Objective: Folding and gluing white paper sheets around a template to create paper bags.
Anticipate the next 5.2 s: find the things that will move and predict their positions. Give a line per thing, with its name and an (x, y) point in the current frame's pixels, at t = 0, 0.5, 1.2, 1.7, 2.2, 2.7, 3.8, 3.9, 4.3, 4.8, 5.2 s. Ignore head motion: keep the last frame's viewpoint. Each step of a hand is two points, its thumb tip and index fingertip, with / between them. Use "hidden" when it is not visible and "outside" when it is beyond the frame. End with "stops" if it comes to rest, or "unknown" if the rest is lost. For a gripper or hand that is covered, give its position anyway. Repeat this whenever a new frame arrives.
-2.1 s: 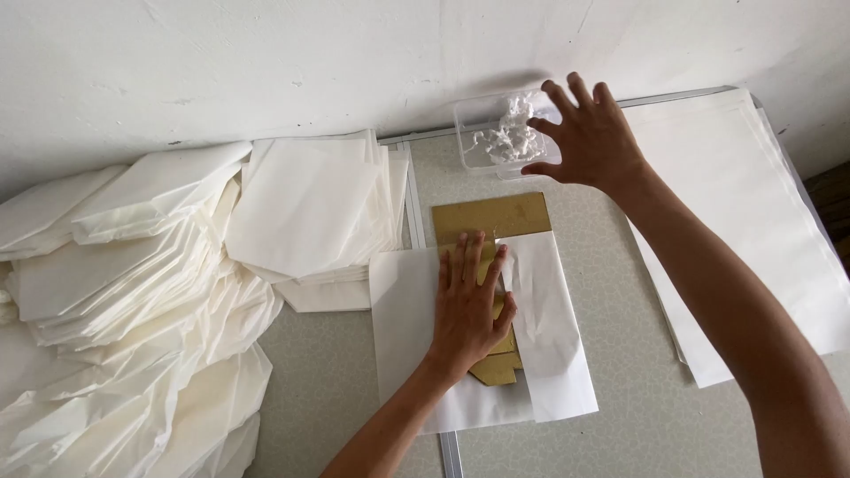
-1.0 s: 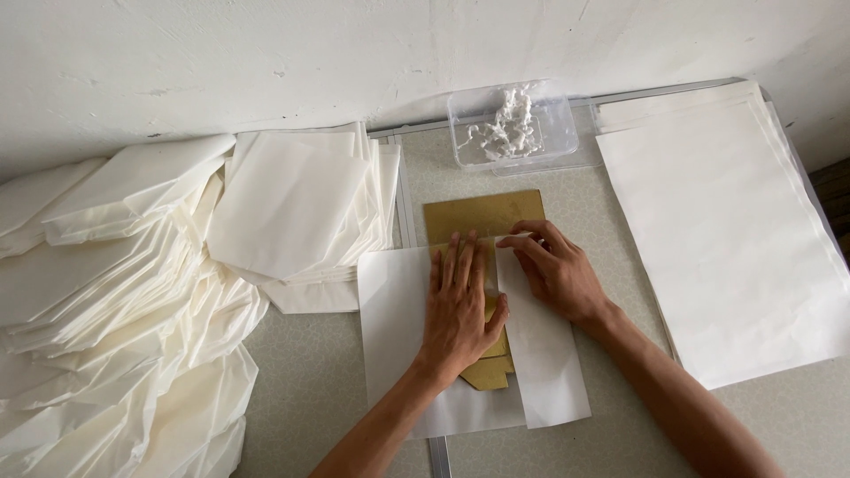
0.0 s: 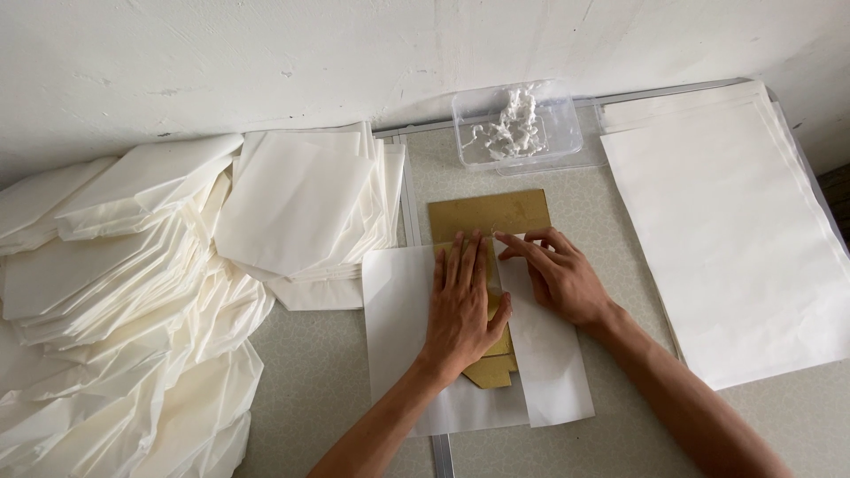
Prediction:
left hand: (508, 300)/(486, 244) (508, 300)/(486, 244) (508, 300)/(487, 245) (505, 300)/(493, 245) (506, 299)/(494, 247) (506, 299)/(493, 246) (531, 317)/(493, 245) stops
right hand: (531, 253)/(498, 234) (538, 252)/(507, 251) (536, 259)/(498, 251) (541, 251)/(507, 258) (540, 253)/(505, 257) (535, 262)/(504, 256) (530, 270)/(509, 284) (528, 275)/(508, 295) (528, 276)/(511, 296) (532, 267)/(509, 285) (536, 269)/(516, 300)

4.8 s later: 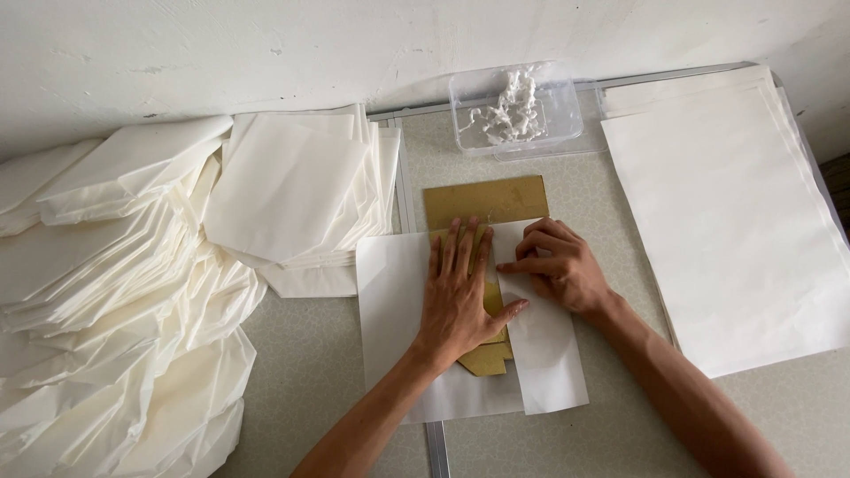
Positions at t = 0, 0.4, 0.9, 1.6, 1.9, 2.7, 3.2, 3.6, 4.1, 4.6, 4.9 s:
left hand: (527, 306)/(489, 231) (526, 307)/(489, 232) (537, 335)/(490, 232) (539, 335)/(490, 233) (537, 321)/(486, 232) (527, 313)/(495, 236) (526, 309)/(490, 231) (531, 330)/(494, 236) (529, 330)/(497, 233) (529, 332)/(498, 234) (536, 328)/(499, 233)
right hand: (528, 255)/(505, 274) (532, 258)/(512, 288) (520, 286)/(508, 299) (541, 276)/(509, 298) (546, 240)/(520, 236) (514, 150)/(534, 106) (502, 151)/(529, 95) (532, 262)/(520, 246) (529, 303)/(505, 298) (538, 300)/(505, 288) (539, 295)/(511, 272)

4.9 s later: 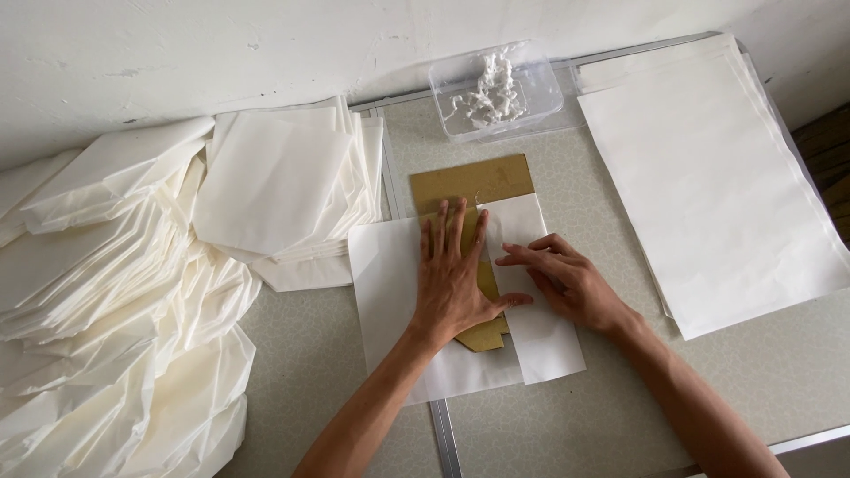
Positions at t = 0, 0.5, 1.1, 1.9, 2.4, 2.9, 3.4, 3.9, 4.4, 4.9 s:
left hand: (531, 302)/(488, 212) (502, 278)/(487, 213) (504, 271)/(487, 213) (505, 270)/(489, 213) (503, 270)/(489, 212) (511, 260)/(489, 211) (485, 245)/(482, 206) stops
right hand: (531, 268)/(502, 248) (550, 273)/(514, 244) (545, 276)/(505, 293) (546, 282)/(508, 259) (559, 285)/(511, 283) (554, 296)/(509, 311) (542, 305)/(500, 299) (551, 300)/(512, 321) stops

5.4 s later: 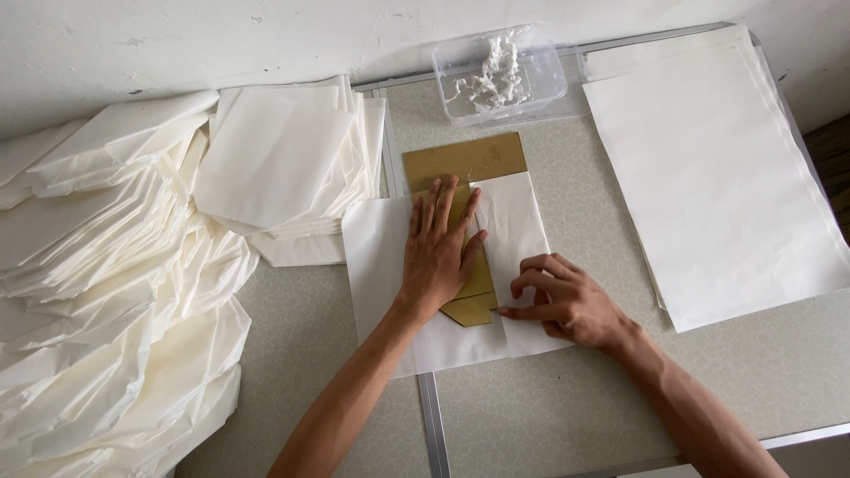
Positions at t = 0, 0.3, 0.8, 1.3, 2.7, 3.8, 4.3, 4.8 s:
right hand: (536, 294)/(508, 314) (537, 318)/(508, 348) (550, 265)/(515, 270) (519, 149)/(519, 81) (523, 274)/(504, 250) (522, 291)/(507, 281) (524, 318)/(509, 314) (522, 342)/(512, 347)

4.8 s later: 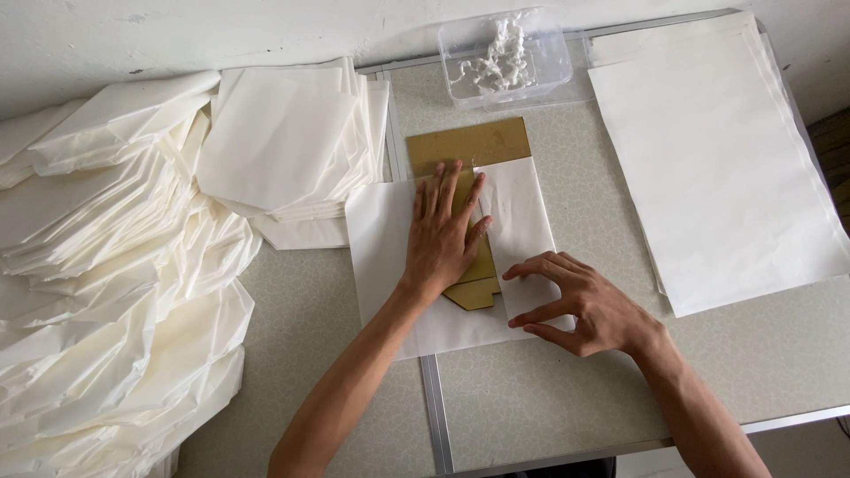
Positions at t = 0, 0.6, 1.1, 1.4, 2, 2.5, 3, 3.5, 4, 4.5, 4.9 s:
white paper sheet: (457, 260) (457, 260) (457, 260) (457, 260) (457, 260) (457, 260) (457, 260) (457, 260) (459, 263) (489, 260) (487, 261)
left hand: (489, 218)/(484, 177) (489, 219)/(485, 176) (490, 218)/(484, 176) (490, 218)/(484, 175) (490, 218)/(483, 175) (488, 216)/(469, 174) (480, 214)/(468, 172) (388, 208)/(361, 194) (382, 246)/(366, 256) (478, 221)/(474, 235) (476, 227)/(467, 229)
right hand: (523, 326)/(514, 330) (527, 333)/(517, 335) (506, 297)/(501, 250) (506, 323)/(491, 263) (507, 314)/(502, 244) (526, 284)/(515, 232) (502, 263)/(499, 212) (503, 263)/(503, 211) (502, 264)/(506, 207) (511, 253)/(521, 196) (532, 242)/(548, 183)

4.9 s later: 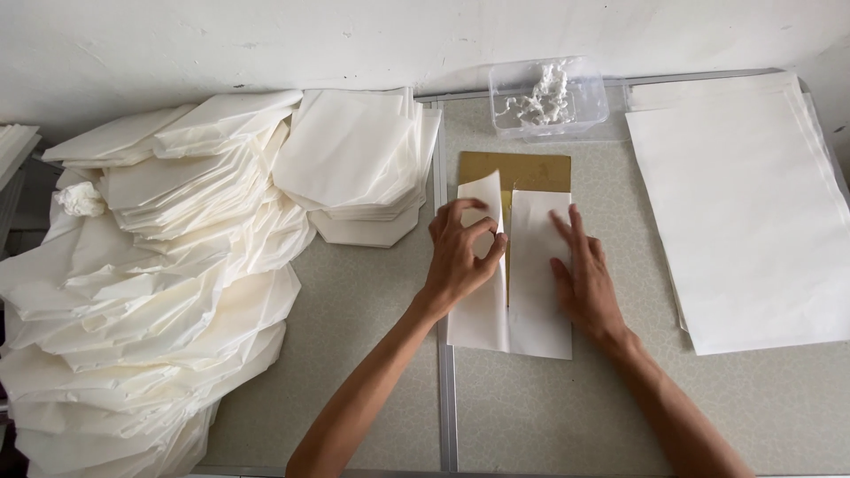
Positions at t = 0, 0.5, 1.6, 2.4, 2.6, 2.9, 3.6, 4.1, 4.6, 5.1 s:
left hand: (505, 239)/(496, 241) (480, 226)/(474, 188) (536, 240)/(515, 198) (520, 293)/(527, 243) (520, 333)/(532, 268) (520, 356)/(534, 291) (456, 252)/(472, 240) (472, 317)/(475, 240) (510, 317)/(500, 258) (526, 249)/(526, 213)
right hand: (556, 262)/(575, 208) (544, 242)/(548, 192) (553, 234)/(560, 181) (550, 235)/(554, 185) (549, 236)/(551, 186) (546, 237)/(548, 185) (545, 238)/(545, 191) stops

